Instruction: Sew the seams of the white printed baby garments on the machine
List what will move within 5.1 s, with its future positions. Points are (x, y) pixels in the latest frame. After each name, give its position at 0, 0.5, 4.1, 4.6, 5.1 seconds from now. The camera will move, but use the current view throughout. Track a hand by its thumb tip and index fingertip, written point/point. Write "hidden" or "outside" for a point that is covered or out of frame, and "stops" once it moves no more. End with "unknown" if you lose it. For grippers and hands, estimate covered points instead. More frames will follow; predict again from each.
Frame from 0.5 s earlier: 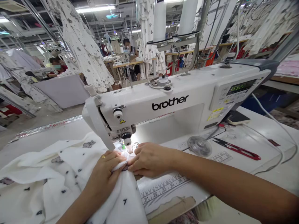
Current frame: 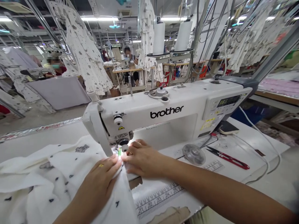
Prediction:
white printed baby garment: (61, 184) (36, 205) outside outside outside
left hand: (114, 173)/(124, 163) (110, 185)/(115, 161) unknown
right hand: (127, 172)/(125, 162) (130, 165)/(130, 158) outside outside outside

